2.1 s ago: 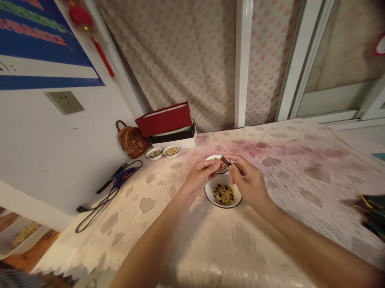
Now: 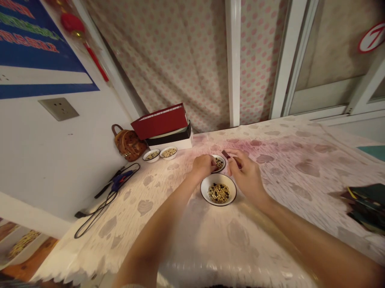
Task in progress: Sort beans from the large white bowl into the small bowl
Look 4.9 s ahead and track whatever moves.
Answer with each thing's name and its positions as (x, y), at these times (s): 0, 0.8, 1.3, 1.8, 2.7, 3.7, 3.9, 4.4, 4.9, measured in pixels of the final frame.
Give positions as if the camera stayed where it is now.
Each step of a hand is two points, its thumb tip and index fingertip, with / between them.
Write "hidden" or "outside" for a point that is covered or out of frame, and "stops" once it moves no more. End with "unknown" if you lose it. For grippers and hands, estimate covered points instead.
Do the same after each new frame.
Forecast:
small brown flat tool: (227, 155) (219, 161) (219, 163) (225, 158) stops
left hand: (216, 168)/(215, 168) (215, 162)/(213, 157) (217, 164)/(214, 159) (218, 178)/(219, 175) (218, 169)/(216, 165) (205, 161)/(209, 161) (205, 168)/(205, 165) (211, 166)/(210, 163) (213, 163)/(214, 164)
right hand: (231, 159)/(224, 153) (223, 165)/(216, 160) (222, 166)/(215, 161) (230, 161)/(222, 156) stops

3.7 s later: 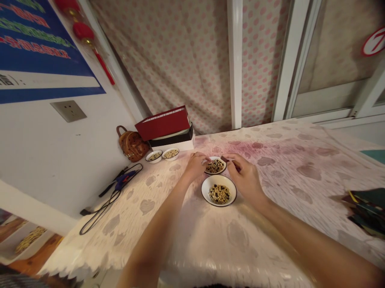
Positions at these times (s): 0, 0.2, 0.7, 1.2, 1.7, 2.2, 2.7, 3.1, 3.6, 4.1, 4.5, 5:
small brown flat tool: (226, 159) (225, 160) (224, 159) (226, 159) (220, 161) (219, 163) (225, 160) (226, 157) (226, 158) (226, 159) (221, 163) (218, 164)
left hand: (206, 162)/(211, 163) (207, 169)/(206, 167) (213, 167)/(212, 165) (215, 165)/(215, 165) (215, 162)/(218, 165) (215, 162)/(218, 167) (218, 170)/(219, 174) (217, 168)/(215, 167) (214, 167)/(215, 167) (215, 165)/(217, 164) (217, 165)/(215, 161) (217, 167)/(215, 160)
right hand: (229, 163)/(223, 158) (229, 163)/(222, 159) (229, 163)/(222, 158) (229, 162)/(223, 157) (225, 167)/(218, 158) (223, 168)/(216, 160) (228, 164)/(222, 158) (230, 162)/(224, 156) (229, 162)/(223, 156) (229, 163)/(223, 156) (225, 167)/(218, 160) (223, 168)/(216, 161)

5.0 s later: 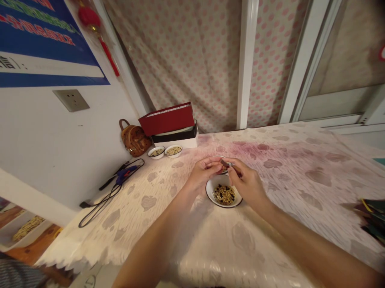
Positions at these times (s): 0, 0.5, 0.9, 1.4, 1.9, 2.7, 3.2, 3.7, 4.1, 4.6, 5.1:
small brown flat tool: (225, 164) (226, 164) (234, 160) (234, 158) (234, 159) (226, 163) (225, 165) (226, 166) (237, 158) (238, 156) (233, 158)
left hand: (225, 166)/(222, 160) (225, 166)/(222, 159) (226, 179)/(228, 175) (218, 172)/(216, 170) (217, 162)/(217, 165) (223, 156)/(223, 170) (223, 155)/(222, 169) (220, 157)/(221, 170) (226, 172)/(221, 182) (225, 169)/(222, 168) (223, 161)/(222, 161)
right hand: (230, 168)/(222, 161) (230, 169)/(222, 163) (238, 163)/(230, 157) (239, 163)/(231, 156) (238, 163)/(230, 156) (230, 169)/(223, 161) (228, 170)/(221, 162) (228, 170)/(221, 164) (238, 163)/(233, 156) (240, 161)/(234, 155) (237, 164)/(229, 156)

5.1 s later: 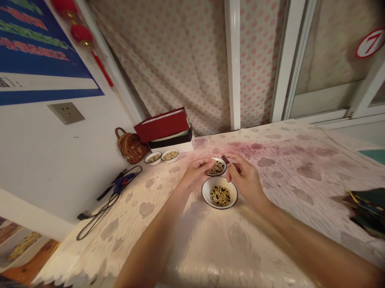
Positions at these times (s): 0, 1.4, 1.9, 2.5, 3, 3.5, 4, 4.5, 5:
small brown flat tool: (226, 160) (225, 161) (227, 160) (226, 161) (221, 165) (219, 168) (218, 169) (223, 163) (229, 157)
left hand: (216, 163)/(216, 164) (218, 175)/(217, 180) (208, 166)/(207, 166) (212, 164)/(212, 167) (214, 158)/(212, 175) (213, 160)/(214, 175) (211, 159)/(211, 175) (212, 161)/(212, 176) (217, 166)/(214, 171)
right hand: (229, 166)/(222, 158) (229, 166)/(222, 160) (230, 165)/(223, 158) (230, 166)/(222, 159) (225, 170)/(217, 164) (221, 172)/(214, 164) (220, 173)/(213, 165) (224, 168)/(219, 161) (230, 162)/(227, 155)

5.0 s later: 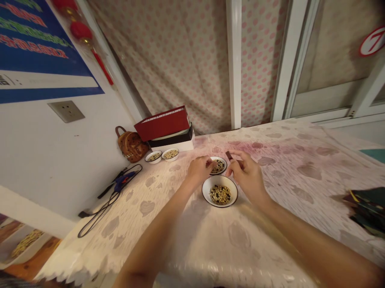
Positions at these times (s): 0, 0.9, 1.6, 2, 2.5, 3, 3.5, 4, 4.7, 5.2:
small brown flat tool: (229, 156) (225, 160) (222, 163) (222, 163) (223, 162) (229, 158) (228, 158) (223, 162) stops
left hand: (217, 165)/(214, 170) (215, 161)/(213, 159) (219, 163)/(217, 159) (219, 164)/(216, 159) (220, 166)/(218, 161) (215, 171)/(213, 168) (213, 164)/(215, 165) (215, 159)/(219, 165) (216, 159)/(219, 169) (218, 161)/(220, 172)
right hand: (231, 161)/(227, 154) (227, 165)/(222, 157) (225, 169)/(218, 160) (224, 169)/(218, 161) (226, 167)/(220, 159) (231, 161)/(227, 155) (230, 162)/(225, 155) (226, 167)/(220, 160) stops

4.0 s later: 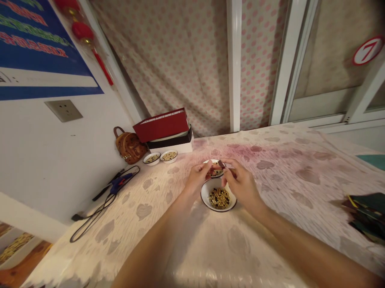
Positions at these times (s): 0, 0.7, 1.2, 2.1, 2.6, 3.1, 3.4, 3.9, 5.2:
small brown flat tool: (222, 165) (219, 167) (220, 167) (229, 160) (226, 161) (222, 164) (222, 164) (226, 162) (228, 161)
left hand: (214, 161)/(218, 168) (215, 161)/(218, 172) (217, 163)/(219, 174) (213, 175)/(211, 174) (217, 162)/(217, 165) (217, 160)/(218, 166) (219, 161)/(219, 167) (221, 171)/(219, 175) (215, 173)/(216, 171)
right hand: (225, 170)/(219, 163) (222, 172)/(216, 165) (223, 171)/(218, 163) (230, 163)/(227, 157) (227, 166)/(223, 159) (225, 169)/(220, 162) (225, 170)/(220, 162) (229, 167)/(224, 160) (229, 165)/(226, 158)

